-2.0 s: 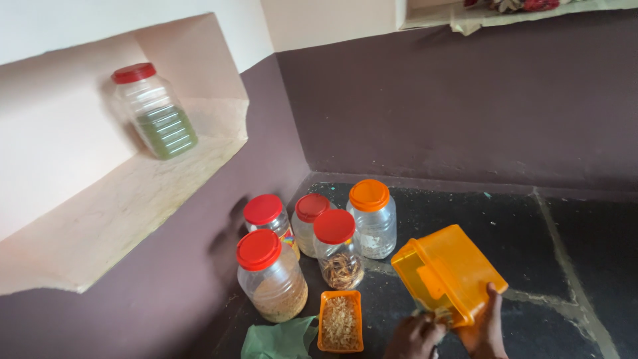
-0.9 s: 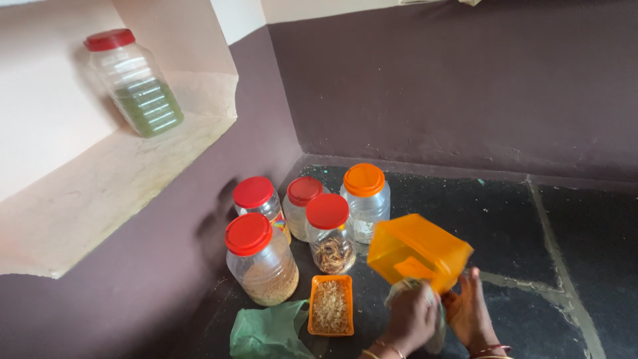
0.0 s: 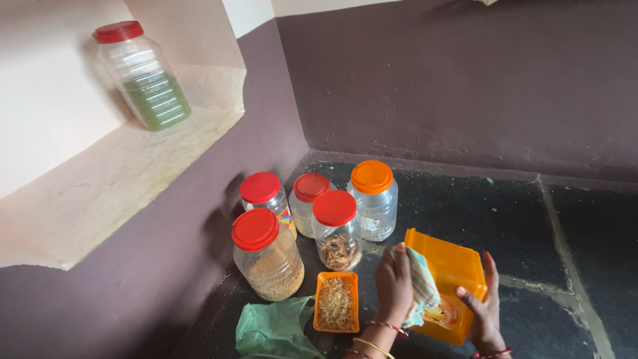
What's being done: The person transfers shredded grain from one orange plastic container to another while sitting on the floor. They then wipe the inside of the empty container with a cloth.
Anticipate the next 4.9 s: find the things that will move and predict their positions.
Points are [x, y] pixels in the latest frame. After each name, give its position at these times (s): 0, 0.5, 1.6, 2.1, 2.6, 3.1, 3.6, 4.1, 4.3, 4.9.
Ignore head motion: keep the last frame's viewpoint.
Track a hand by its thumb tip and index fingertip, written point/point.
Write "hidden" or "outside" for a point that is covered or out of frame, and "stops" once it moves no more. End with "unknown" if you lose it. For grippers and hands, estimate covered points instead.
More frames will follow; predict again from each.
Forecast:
deep orange plastic container: [446, 285] [449, 283] [462, 287] [446, 298] [429, 305] [432, 305] [456, 309] [458, 295] [455, 293] [467, 267]
striped wiping cloth: [420, 285] [417, 323] [403, 298] [379, 303] [380, 320] [401, 333] [435, 247] [394, 299] [389, 315] [393, 287]
left hand: [400, 248]/[409, 257] [410, 301]/[406, 290] [408, 310]/[402, 307] [444, 299]/[446, 301] [443, 341]/[445, 335] [408, 356]/[422, 347] [416, 263]/[430, 249] [408, 290]/[400, 287] [404, 306]/[400, 307] [403, 278]/[398, 269]
right hand: [458, 288]/[486, 255] [491, 278]/[485, 265] [503, 275]/[488, 266] [489, 280]/[457, 255] [464, 287]/[445, 262] [472, 292]/[448, 261] [499, 287]/[470, 257] [503, 286]/[488, 256] [494, 285]/[484, 257] [514, 276]/[493, 259]

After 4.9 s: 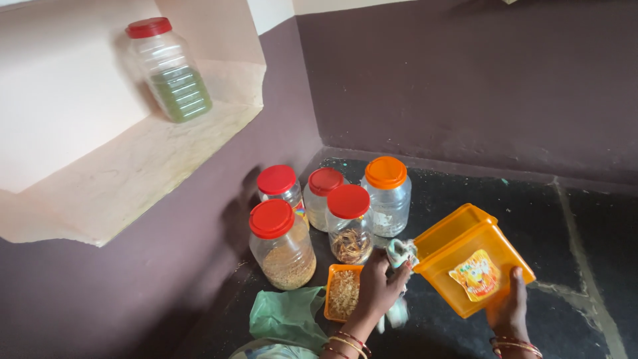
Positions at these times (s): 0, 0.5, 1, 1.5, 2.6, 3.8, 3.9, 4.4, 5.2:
deep orange plastic container: [472, 260] [432, 270] [425, 281] [429, 284] [429, 284] [429, 284] [429, 284] [410, 284] [398, 277]
shallow orange tray of shredded grain: [344, 292] [344, 292] [344, 292] [344, 292] [344, 292] [360, 295] [360, 295] [363, 253] [389, 267]
striped wiping cloth: [400, 271] [425, 293] [425, 308] [328, 269] [294, 294] [303, 304] stops
left hand: [409, 264]/[405, 256] [417, 290]/[422, 275] [407, 299]/[412, 291] [318, 264]/[318, 261] [293, 273]/[291, 274] [348, 310]/[330, 296] [347, 306]/[327, 294] [346, 275]/[346, 263] [372, 289]/[373, 272]
right hand: [517, 268]/[498, 253] [464, 265]/[471, 268] [444, 275]/[456, 268] [384, 305]/[381, 293] [310, 289]/[307, 274] [385, 308]/[382, 281] [396, 305]/[399, 274] [402, 317]/[392, 304] [385, 279]/[382, 258]

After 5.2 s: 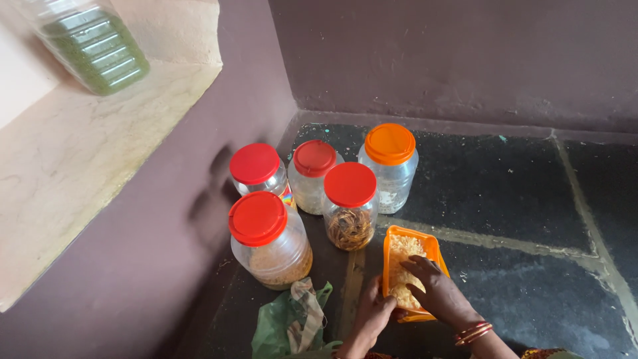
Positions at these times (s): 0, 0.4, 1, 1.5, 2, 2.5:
shallow orange tray of shredded grain: [411, 269] [408, 265] [389, 255] [399, 259] [387, 249] [396, 257]
left hand: [393, 298]/[390, 275] [389, 290]/[387, 273] [375, 288]/[370, 267] [385, 289]/[379, 270] [377, 284]/[371, 263] [384, 290]/[377, 268]
right hand: [410, 287]/[403, 261] [421, 266]/[419, 254] [426, 273]/[424, 254] [413, 273]/[408, 262] [439, 270]/[437, 253] [410, 278]/[405, 265]

